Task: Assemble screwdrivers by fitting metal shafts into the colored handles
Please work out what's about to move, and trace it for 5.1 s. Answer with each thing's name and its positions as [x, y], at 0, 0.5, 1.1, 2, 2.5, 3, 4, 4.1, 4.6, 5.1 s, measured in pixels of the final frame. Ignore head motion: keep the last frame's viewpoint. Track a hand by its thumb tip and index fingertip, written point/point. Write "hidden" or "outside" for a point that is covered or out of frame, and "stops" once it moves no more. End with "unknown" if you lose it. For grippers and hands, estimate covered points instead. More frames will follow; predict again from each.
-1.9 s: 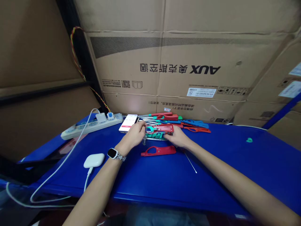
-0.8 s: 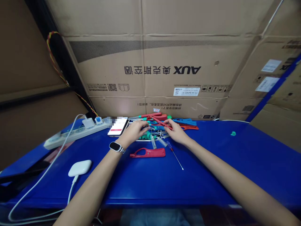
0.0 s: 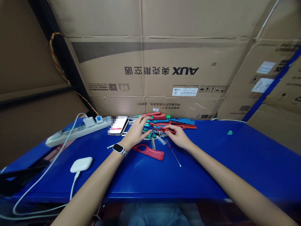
red handle half-shell: [163, 128] [169, 129] [151, 149] [179, 124] [179, 115] [183, 118] stops
red handle half-shell: [150, 152] [150, 152] [148, 152] [178, 126] [179, 117] [183, 119] stops
blue handle with metal shaft: [178, 121] [178, 121] [178, 121] [178, 121] [178, 121] [161, 127] [155, 124] [154, 131] [157, 149] [160, 152]
small green collar: hidden hidden hidden hidden hidden hidden [148, 120] [145, 127] [147, 135] [151, 138]
left hand: [152, 130]/[153, 119] [158, 122]/[157, 125] [143, 161]/[142, 145] [172, 127]/[173, 122] [170, 118]/[175, 116] [152, 129]/[154, 130] [141, 120]/[140, 123] [140, 118]/[142, 121] [147, 123]/[146, 130] [151, 127]/[150, 133]
right hand: [164, 131]/[162, 130] [168, 133]/[166, 126] [152, 153]/[152, 148] [182, 129]/[180, 124] [185, 119]/[182, 115] [167, 127]/[164, 125] [161, 130]/[163, 131] [159, 135]/[160, 136] [146, 137]/[144, 144] [149, 140]/[147, 146]

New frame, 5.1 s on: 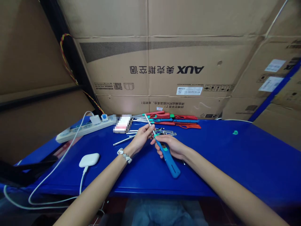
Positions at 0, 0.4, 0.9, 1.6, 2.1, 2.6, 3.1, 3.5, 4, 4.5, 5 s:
blue handle with metal shaft: [164, 150] [167, 150] [169, 151] [169, 150] [172, 149] [170, 152] [173, 146] [166, 144] [164, 139] [160, 136] [158, 134]
small green collar: [156, 136] [155, 134] [157, 135] [153, 124] [150, 113] [138, 110] hidden hidden hidden hidden hidden
left hand: [156, 126]/[155, 131] [156, 125]/[155, 131] [157, 126]/[156, 131] [153, 122]/[154, 125] [145, 108]/[151, 114] [137, 106]/[134, 112] [146, 126]/[146, 125] [147, 126]/[149, 126] [162, 130]/[160, 132] [158, 132]/[156, 129] [158, 139]/[156, 129]
right hand: [154, 138]/[152, 143] [155, 136]/[154, 142] [156, 138]/[155, 144] [157, 132]/[155, 141] [158, 133]/[157, 139] [155, 138]/[154, 145] [163, 128]/[163, 134] [165, 134]/[158, 130] [156, 135]/[153, 125] [155, 141]/[155, 133] [154, 142]/[154, 132]

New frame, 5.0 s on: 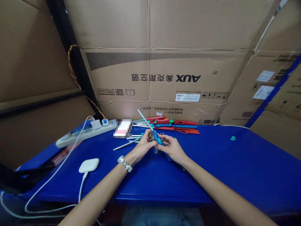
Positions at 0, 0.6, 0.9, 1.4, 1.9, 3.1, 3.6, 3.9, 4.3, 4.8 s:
blue handle with metal shaft: [159, 140] [151, 133] [151, 133] [150, 137] [152, 154] stops
small purple-handled screwdriver: hidden hidden hidden hidden hidden [179, 147] [163, 135] [164, 137] [165, 139] [166, 139]
left hand: [158, 144]/[156, 135] [150, 133]/[146, 126] [152, 134]/[147, 126] [148, 134]/[146, 133] [154, 161]/[146, 163] [166, 157]/[163, 152] [165, 156]/[162, 150] stops
right hand: [154, 148]/[154, 137] [159, 148]/[159, 137] [159, 147]/[160, 141] [159, 144]/[156, 142] [161, 151]/[164, 157] [174, 141]/[173, 135] [162, 135]/[164, 132] [163, 138]/[166, 134] [164, 140]/[166, 136] [161, 138]/[168, 137]

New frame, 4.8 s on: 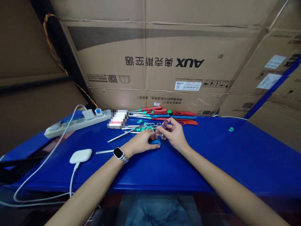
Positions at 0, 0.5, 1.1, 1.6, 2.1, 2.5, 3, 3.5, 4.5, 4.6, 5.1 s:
blue handle with metal shaft: [149, 144] [148, 144] [141, 146] stops
left hand: [161, 147]/[157, 141] [161, 148]/[157, 140] [169, 121]/[166, 123] [164, 121]/[168, 122] [162, 120]/[166, 121] [165, 122]/[162, 120] [165, 121]/[164, 119] [164, 122]/[162, 119] [164, 121]/[165, 117] [160, 121]/[166, 118] [164, 122]/[163, 121]
right hand: [157, 128]/[164, 127] [158, 129]/[157, 129] [158, 131]/[160, 128] [159, 128]/[158, 132] [160, 128]/[159, 129] [157, 128]/[160, 130] [158, 127]/[161, 130] [157, 128]/[159, 131] [156, 128]/[159, 130] [157, 130]/[157, 131] [156, 131]/[157, 126]

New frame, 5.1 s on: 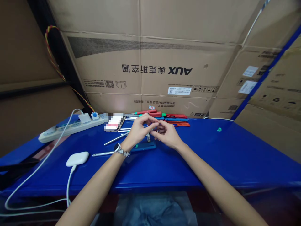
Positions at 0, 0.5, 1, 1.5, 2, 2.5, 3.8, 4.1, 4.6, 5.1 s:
blue handle with metal shaft: [137, 148] [137, 148] [137, 148] [137, 148] [137, 148] [139, 149] [141, 144] [144, 140] [168, 140] [161, 147]
small purple-handled screwdriver: [156, 130] [156, 132] [157, 135] [158, 128] [163, 132] [167, 134] [170, 147] stops
left hand: [158, 124]/[158, 123] [157, 125]/[159, 124] [157, 126]/[160, 124] [159, 127]/[155, 125] [159, 124]/[155, 123] [156, 139]/[155, 140] [155, 127]/[154, 130] [151, 121]/[151, 123] [153, 124]/[150, 129] [154, 130]/[154, 132]
right hand: [151, 132]/[152, 128] [154, 133]/[154, 132] [155, 134]/[160, 136] [152, 133]/[159, 129] [151, 132]/[154, 129] [161, 127]/[164, 130] [156, 132]/[155, 130] [160, 125]/[157, 123] [160, 120]/[157, 125] [155, 125]/[157, 129]

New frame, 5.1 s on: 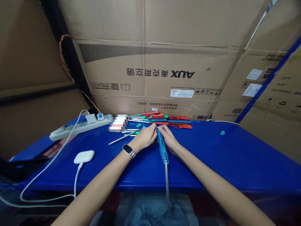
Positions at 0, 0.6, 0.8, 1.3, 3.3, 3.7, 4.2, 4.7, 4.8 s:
blue handle with metal shaft: [163, 148] [163, 146] [165, 146] [164, 147] [163, 126] [158, 124] [156, 125] [150, 129] [150, 129]
left hand: [157, 131]/[156, 133] [157, 127]/[156, 130] [156, 129]/[156, 129] [154, 133]/[153, 132] [155, 136]/[157, 131] [159, 126]/[157, 126] [152, 126]/[154, 122] [149, 135]/[148, 132] [148, 135]/[147, 132]
right hand: [158, 127]/[159, 130] [159, 124]/[159, 128] [160, 124]/[159, 127] [157, 126]/[156, 128] [177, 114]/[169, 115] [173, 117]/[173, 119] [160, 132]/[159, 128] [156, 133]/[157, 129] [156, 132]/[156, 129]

